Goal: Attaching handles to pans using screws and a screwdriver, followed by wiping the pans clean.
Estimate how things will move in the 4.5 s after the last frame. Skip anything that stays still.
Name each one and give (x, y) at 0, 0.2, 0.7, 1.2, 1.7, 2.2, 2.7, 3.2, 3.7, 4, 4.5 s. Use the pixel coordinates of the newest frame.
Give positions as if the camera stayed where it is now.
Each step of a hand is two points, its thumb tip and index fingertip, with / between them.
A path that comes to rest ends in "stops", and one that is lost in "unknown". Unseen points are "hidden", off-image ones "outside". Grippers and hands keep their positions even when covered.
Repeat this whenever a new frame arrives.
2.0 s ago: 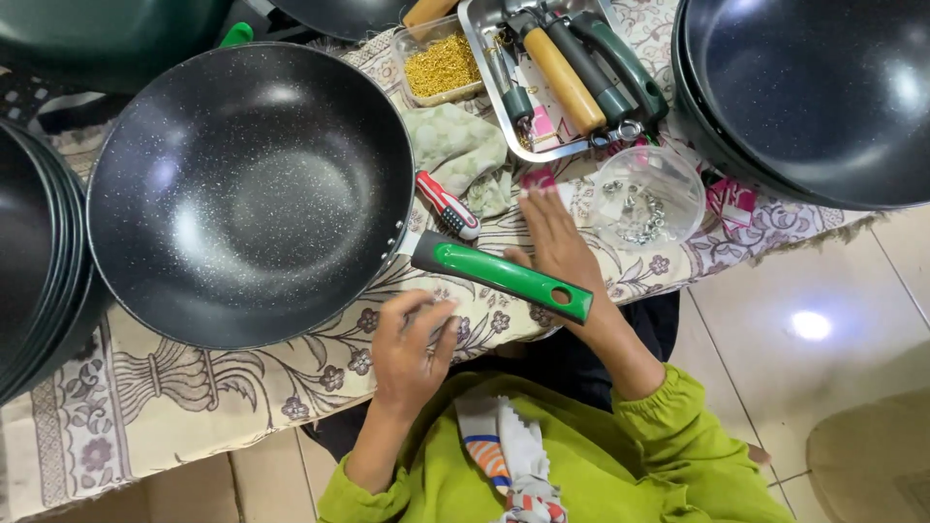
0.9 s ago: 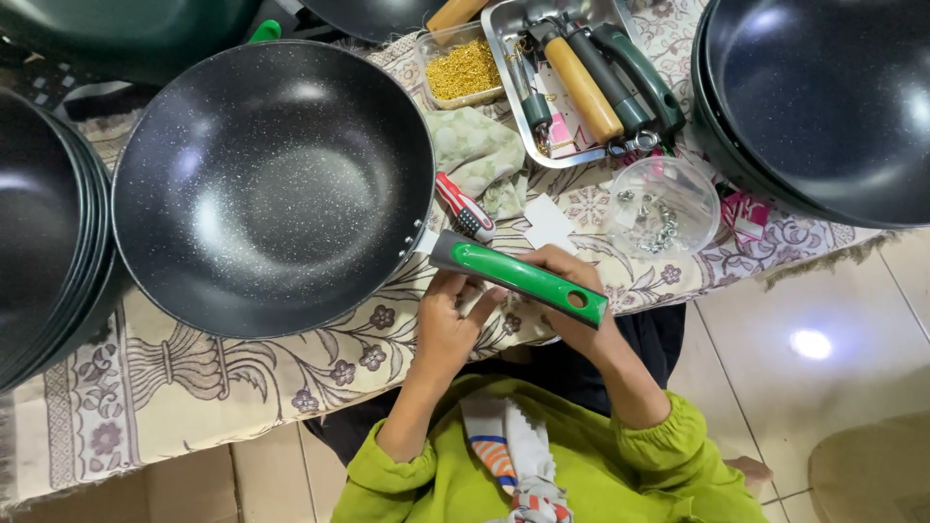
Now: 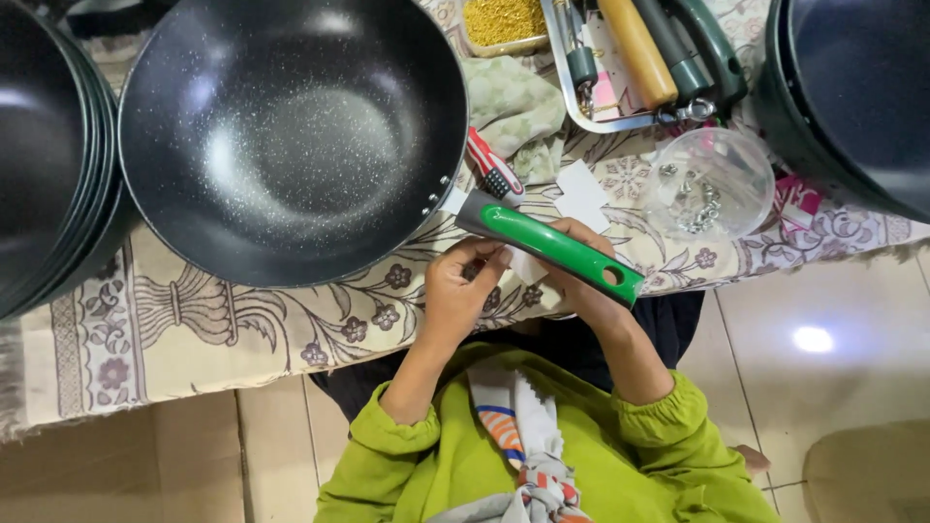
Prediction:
pink folded hang tag: (526, 266) (524, 267) (512, 257) (501, 248) (498, 312) (516, 262) (517, 258) (520, 260) (517, 267) (519, 261) (481, 326)
short gold ball chain: hidden hidden hidden hidden hidden hidden hidden hidden outside outside (560, 500)
left hand: (512, 254)/(508, 253) (509, 250)/(510, 250) (513, 248)/(502, 249) (523, 262)/(502, 249) (491, 306)/(490, 299) (512, 255)/(507, 256) (522, 257)/(515, 257) (523, 258)/(514, 262) (520, 258)/(517, 252) (517, 257)/(516, 253) (474, 315)/(466, 296)
right hand: (527, 260)/(530, 249) (531, 251)/(535, 250) (527, 247)/(539, 245) (509, 267)/(515, 261) (647, 259)/(637, 249) (535, 35)/(534, 40) (494, 39)/(495, 30) outside outside outside (550, 476)/(540, 473)

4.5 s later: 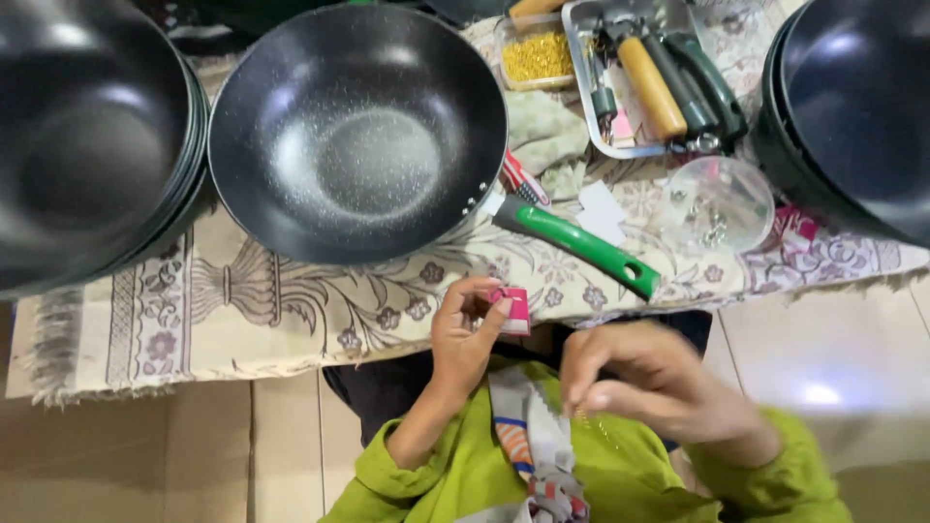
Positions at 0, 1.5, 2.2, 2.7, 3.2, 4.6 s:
pink folded hang tag: (510, 309) (501, 410) (533, 333) (541, 313) (544, 311) (537, 309)
short gold ball chain: (593, 421) (513, 370) (523, 308) (531, 292) hidden hidden
left hand: (503, 302)/(496, 286) (515, 375)/(512, 377) (527, 320)/(525, 285) (538, 296)/(534, 260) (538, 295)/(535, 260) (529, 293)/(530, 279)
right hand: (586, 397)/(574, 404) (521, 372)/(513, 360) (548, 303)/(541, 310) (550, 296)/(542, 306) (554, 294)/(545, 305) (546, 302)/(532, 297)

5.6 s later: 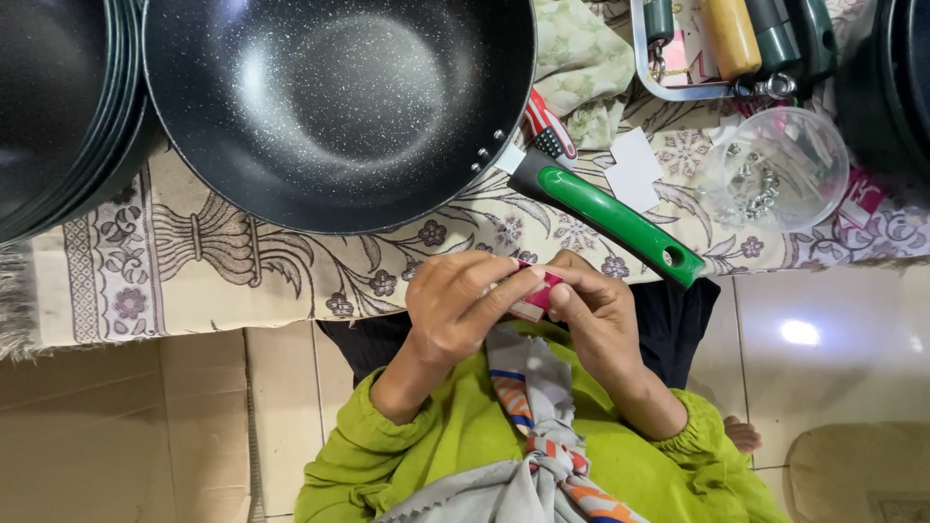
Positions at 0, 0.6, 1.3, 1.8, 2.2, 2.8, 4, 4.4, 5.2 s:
pink folded hang tag: (535, 292) (530, 287) (538, 274) (541, 276) (538, 279) (550, 279) (531, 282) (532, 283) hidden
short gold ball chain: hidden hidden hidden hidden hidden (520, 270) (525, 265) (528, 267) (553, 301)
left hand: (533, 285)/(538, 275) (534, 263)/(526, 256) (535, 261)/(531, 261) (526, 272)/(524, 272) (532, 285)/(526, 278) (496, 260)/(494, 265) (537, 261)/(524, 251) (517, 251)/(511, 257) (533, 280)/(527, 268)
right hand: (556, 287)/(535, 267) (548, 284)/(535, 257) (546, 281)/(537, 254) (540, 284)/(542, 258) (538, 301)/(550, 241) (534, 299)/(546, 248) (531, 293)/(532, 259) (528, 310)/(540, 266) (583, 299)/(566, 300)

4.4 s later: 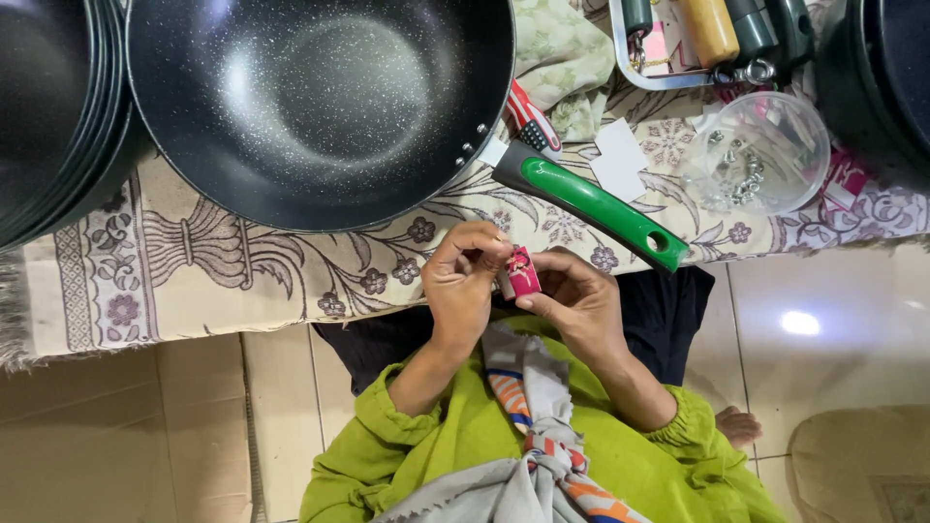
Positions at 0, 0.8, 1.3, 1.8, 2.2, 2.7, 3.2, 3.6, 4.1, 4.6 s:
pink folded hang tag: (519, 275) hidden hidden hidden (631, 291) (634, 284) (637, 276) hidden hidden hidden
short gold ball chain: (514, 259) (538, 291) (571, 294) (604, 291) (623, 269) (643, 247) (640, 249) hidden hidden hidden
left hand: (502, 243)/(497, 249) (518, 270)/(512, 258) (573, 298)/(568, 262) (602, 293)/(595, 249) (613, 266)/(588, 224) (641, 256)/(620, 208) (633, 262)/(624, 219) (629, 269)/(622, 211) (629, 271)/(627, 207) (624, 277)/(620, 223)
right hand: (516, 302)/(527, 259) (569, 288)/(551, 289) (579, 292)/(570, 305) (617, 279)/(611, 284) (687, 275)/(712, 271) (699, 253)/(699, 234) (685, 256)/(682, 235) (664, 261)/(664, 242) (661, 267)/(662, 256) (658, 254)/(662, 251)

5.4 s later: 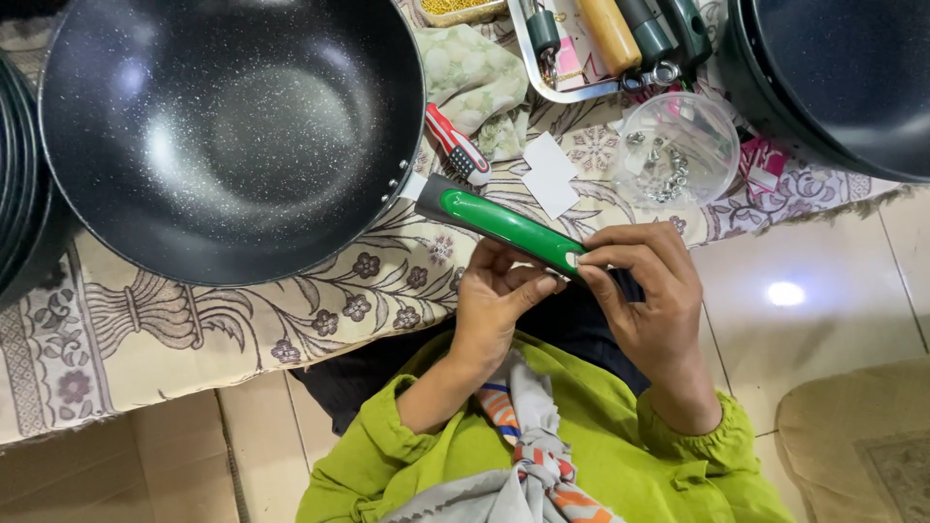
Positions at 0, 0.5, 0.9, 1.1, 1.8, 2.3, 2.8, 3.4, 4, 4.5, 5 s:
short gold ball chain: (561, 276) (547, 279) (557, 274) (562, 272) (580, 264) (578, 261) (571, 264) (568, 265) (563, 262) (570, 261) (572, 260)
left hand: (557, 280)/(525, 242) (561, 285)/(524, 285) (576, 273)/(590, 247) (567, 262)/(589, 213) (580, 264)/(596, 234) (570, 260)/(573, 236) (565, 262)/(567, 234) (565, 262)/(555, 233) (558, 267)/(529, 245) (561, 266)/(547, 239) (563, 260)/(553, 233)
right hand: (584, 259)/(581, 257) (568, 263)/(574, 262) (578, 257)/(574, 267) (587, 264)/(567, 279) (578, 253)/(582, 262) (580, 254)/(601, 261) (573, 258)/(588, 280) (566, 262)/(577, 252) (566, 262)/(567, 257) (570, 259)/(578, 251) (575, 255)/(581, 263)

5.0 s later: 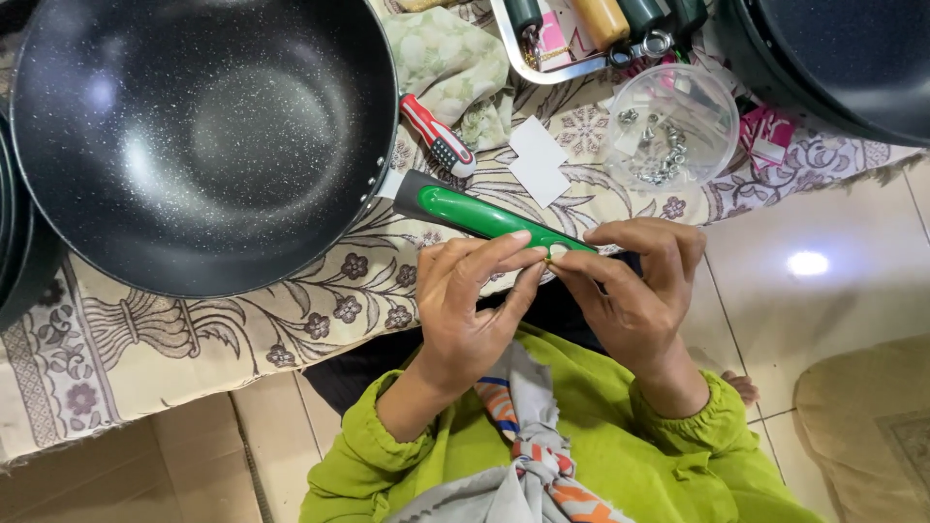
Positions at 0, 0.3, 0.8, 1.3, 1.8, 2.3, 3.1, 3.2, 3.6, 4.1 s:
short gold ball chain: (549, 260) (549, 260) (549, 258) (552, 262) (553, 261) (548, 261) (560, 257) (561, 257) (556, 262) (511, 341)
left hand: (542, 259)/(525, 234) (542, 263)/(525, 233) (542, 257)/(525, 235) (545, 261)/(541, 247) (545, 256)/(542, 245) (540, 247)/(536, 239) (551, 255)/(542, 227) (552, 254)/(543, 227) (545, 265)/(539, 244) (456, 266)/(438, 249)
right hand: (554, 253)/(563, 260) (553, 254)/(563, 262) (551, 260)/(562, 264) (557, 264)/(566, 260) (563, 262)/(568, 261) (547, 271)/(563, 261) (567, 260)/(567, 250) (569, 258)/(569, 248) (591, 245)/(580, 232) (553, 322)/(532, 305)

